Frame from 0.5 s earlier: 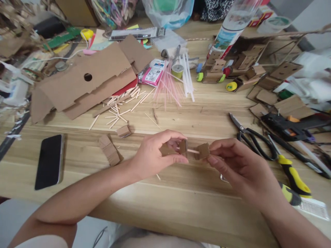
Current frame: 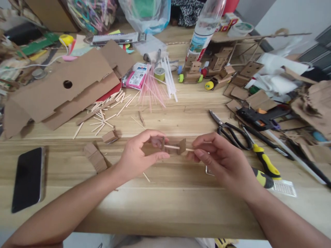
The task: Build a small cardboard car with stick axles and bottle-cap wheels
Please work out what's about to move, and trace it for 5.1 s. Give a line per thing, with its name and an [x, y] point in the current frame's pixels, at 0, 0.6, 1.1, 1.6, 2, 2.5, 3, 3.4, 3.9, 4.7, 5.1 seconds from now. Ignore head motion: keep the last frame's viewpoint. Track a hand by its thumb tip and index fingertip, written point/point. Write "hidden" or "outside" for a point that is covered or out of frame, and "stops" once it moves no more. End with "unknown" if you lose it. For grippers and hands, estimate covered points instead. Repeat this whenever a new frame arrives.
thin wooden stick: [188, 149] [186, 144] [176, 169] [176, 172] [177, 176] [176, 178] [175, 171] [176, 169] [178, 167] [178, 142] [177, 140]
small cardboard bracket with straw: [174, 146] [157, 133] stops
left hand: [172, 153]/[166, 140] [154, 137]/[159, 126] [171, 162]/[171, 172] [169, 166]/[171, 179] [174, 171]/[172, 184] [173, 172]/[171, 185] [165, 168]/[165, 177] [163, 158]/[163, 169] [173, 164]/[177, 160] [151, 138]/[155, 120] [148, 137]/[156, 128]
right hand: [194, 150]/[195, 149] [199, 146]/[201, 145] [182, 166]/[180, 175] [173, 171]/[190, 187] [177, 176]/[189, 194] [178, 176]/[191, 195] [182, 170]/[188, 189] [190, 159]/[198, 179] [185, 161]/[183, 173] [191, 145]/[189, 153] [190, 142]/[187, 150]

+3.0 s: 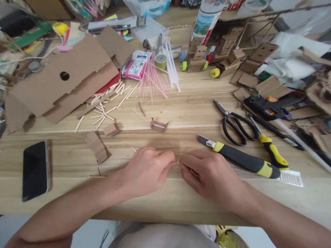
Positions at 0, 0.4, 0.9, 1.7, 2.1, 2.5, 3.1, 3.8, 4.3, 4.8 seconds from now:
thin wooden stick: [177, 163] [179, 161] [181, 158] [181, 133] [180, 131] [182, 132] [184, 134] [182, 139] [181, 138] [181, 134]
small cardboard bracket with straw: [159, 126] [159, 126] [159, 126] [159, 126] [159, 126] [161, 126] [167, 131] [178, 138] [176, 137] [160, 126]
left hand: [168, 160]/[168, 168] [165, 150]/[166, 160] [175, 155]/[180, 152] [153, 130]/[157, 111] [150, 129]/[158, 119] [151, 130]/[159, 120] [158, 134]/[166, 121] [168, 143]/[167, 131] [165, 141]/[166, 130] [152, 135]/[155, 120]
right hand: [184, 161]/[192, 179] [193, 150]/[202, 170] [188, 152]/[186, 164] [194, 136]/[193, 144] [193, 133]/[191, 141] [195, 133]/[193, 142] [195, 135]/[189, 142] [192, 137]/[188, 146] [192, 138]/[188, 145] [193, 129]/[192, 134]

